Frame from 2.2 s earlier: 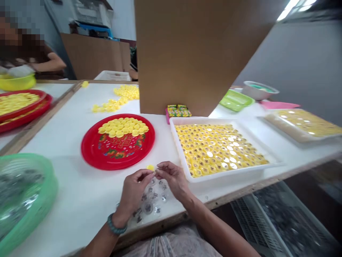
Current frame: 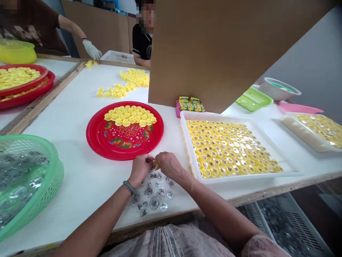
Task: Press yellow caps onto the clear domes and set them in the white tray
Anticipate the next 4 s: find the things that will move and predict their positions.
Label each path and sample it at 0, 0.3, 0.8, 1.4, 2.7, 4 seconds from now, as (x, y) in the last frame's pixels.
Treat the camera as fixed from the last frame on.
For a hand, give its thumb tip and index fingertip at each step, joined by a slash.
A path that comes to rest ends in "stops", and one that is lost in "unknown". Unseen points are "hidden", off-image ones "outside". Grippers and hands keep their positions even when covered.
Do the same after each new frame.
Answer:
yellow cap: (156, 163) (164, 159) (187, 119) hidden hidden hidden
clear dome with picture: (156, 163) (165, 159) (188, 118) hidden hidden hidden
clear dome with picture: hidden hidden hidden (148, 172) (158, 160) (165, 166)
left hand: (160, 160)/(156, 161) (158, 159)/(154, 154) (147, 159)/(144, 158) (145, 169)/(149, 164) (162, 162)/(158, 166) (159, 162)/(159, 159)
right hand: (157, 165)/(157, 165) (166, 161)/(165, 159) (191, 119)/(187, 116) (150, 173)/(147, 174) (163, 166)/(157, 160) (170, 169)/(166, 162)

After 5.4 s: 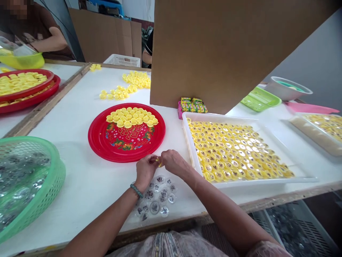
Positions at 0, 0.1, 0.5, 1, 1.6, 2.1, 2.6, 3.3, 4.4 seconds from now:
yellow cap: (159, 161) (159, 162) (163, 163) (197, 120) (196, 119) (196, 120) (177, 147) (171, 163) (166, 167)
clear dome with picture: (159, 160) (159, 160) (163, 162) (197, 120) (197, 118) (197, 119) (178, 146) (172, 163) (168, 167)
left hand: (160, 160)/(160, 158) (160, 160)/(160, 157) (164, 160)/(160, 155) (158, 155)/(155, 155) (158, 158)/(154, 157) (158, 159)/(155, 159) (171, 149)/(172, 141) (169, 163)/(170, 152) (175, 171)/(174, 159)
right hand: (164, 161)/(162, 163) (163, 160)/(162, 162) (167, 166)/(166, 164) (200, 121)/(198, 118) (198, 122)/(195, 117) (198, 121)/(197, 119) (181, 150)/(178, 145) (176, 170)/(172, 159) (173, 173)/(164, 164)

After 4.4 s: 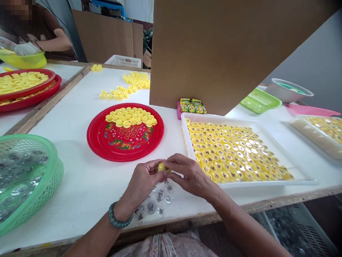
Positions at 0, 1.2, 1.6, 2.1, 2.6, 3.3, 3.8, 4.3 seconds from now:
yellow cap: (162, 167) (166, 166) (162, 166) (163, 167) (163, 169) (184, 151) (195, 121) (194, 121)
clear dome with picture: (164, 167) (167, 166) (177, 164) (165, 168) (164, 169) (185, 150) (196, 120) (194, 120)
left hand: (171, 171)/(170, 160) (165, 164)/(169, 159) (158, 160)/(164, 159) (162, 163)/(164, 158) (169, 169)/(167, 163) (179, 154)/(171, 149) unknown
right hand: (169, 173)/(160, 164) (168, 173)/(168, 163) (175, 171)/(176, 158) (168, 173)/(164, 163) (167, 173)/(163, 169) (186, 152)/(183, 146) (195, 123)/(193, 118) (197, 125)/(193, 117)

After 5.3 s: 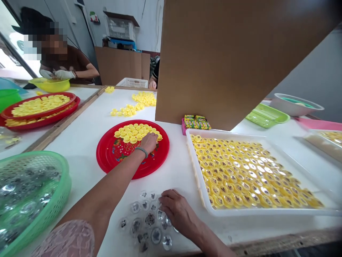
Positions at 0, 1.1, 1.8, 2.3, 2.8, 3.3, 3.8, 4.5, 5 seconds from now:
yellow cap: (156, 141) (165, 185) (163, 186) (163, 186) (163, 186) (162, 184) (161, 186) (188, 155) (194, 140)
clear dome with picture: hidden (168, 219) (165, 212) (164, 209) (165, 204) (164, 185) (162, 185) (189, 155) (195, 139)
left hand: (157, 141)/(158, 139) (165, 187)/(168, 183) (161, 206)/(163, 204) (164, 208)/(162, 206) (164, 202)/(163, 204) (161, 188)/(160, 183) (157, 185)/(163, 183) (157, 186)/(156, 182) (157, 187)/(157, 184)
right hand: (164, 207)/(160, 207) (165, 224)/(163, 217) (168, 219)/(169, 207) (166, 214)/(168, 200) (167, 211)/(165, 197) (168, 188)/(164, 184) (165, 187)/(162, 190) (189, 158)/(186, 149) (195, 143)/(193, 141)

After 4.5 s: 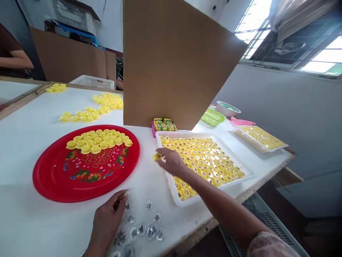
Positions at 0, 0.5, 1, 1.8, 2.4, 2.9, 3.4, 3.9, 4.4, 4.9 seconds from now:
yellow cap: (157, 157) (163, 141) hidden hidden hidden hidden hidden hidden hidden hidden
clear dome with picture: (158, 156) (164, 141) hidden hidden hidden hidden hidden hidden hidden hidden
yellow cap: (128, 143) (128, 143) (128, 143) hidden hidden (128, 150) (137, 190) (133, 193) stops
left hand: (126, 197)/(126, 192) (127, 198)/(127, 194) (135, 205)/(139, 200) (128, 143)/(132, 144) (129, 145)/(130, 145) (129, 151)/(128, 149) (139, 193)/(137, 190) (139, 201)/(142, 197) (139, 204)/(139, 204) (141, 205)/(141, 201)
right hand: (158, 160)/(156, 151) (164, 145)/(163, 142) (151, 209)/(149, 207) (147, 215)/(136, 204) (146, 210)/(139, 207) (145, 202)/(145, 203) (146, 203)/(147, 202) (144, 198)/(144, 194) (141, 211)/(137, 201) (142, 212)/(137, 203)

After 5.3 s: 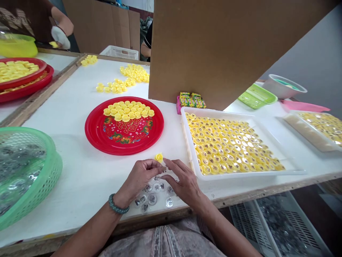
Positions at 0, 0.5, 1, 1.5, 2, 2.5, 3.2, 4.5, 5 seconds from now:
yellow cap: (159, 157) (159, 157) (159, 157) (162, 161) (162, 164) (163, 163) (163, 164) (195, 134) (199, 116)
clear dome with picture: (164, 169) (165, 172) (164, 166) (173, 167) (163, 163) (163, 162) (164, 163) (194, 134) (199, 116)
left hand: (165, 168)/(165, 169) (165, 171)/(165, 169) (167, 169)/(166, 165) (161, 157)/(164, 159) (160, 160)/(164, 161) (161, 161)/(165, 159) (163, 165)/(163, 159) (158, 158)/(153, 158) unknown
right hand: (164, 175)/(163, 162) (165, 173)/(168, 172) (165, 172)/(163, 163) (170, 169)/(170, 162) (167, 166)/(162, 161) (168, 164)/(163, 165) (166, 168)/(162, 161) (192, 137)/(192, 131) (200, 118)/(198, 113)

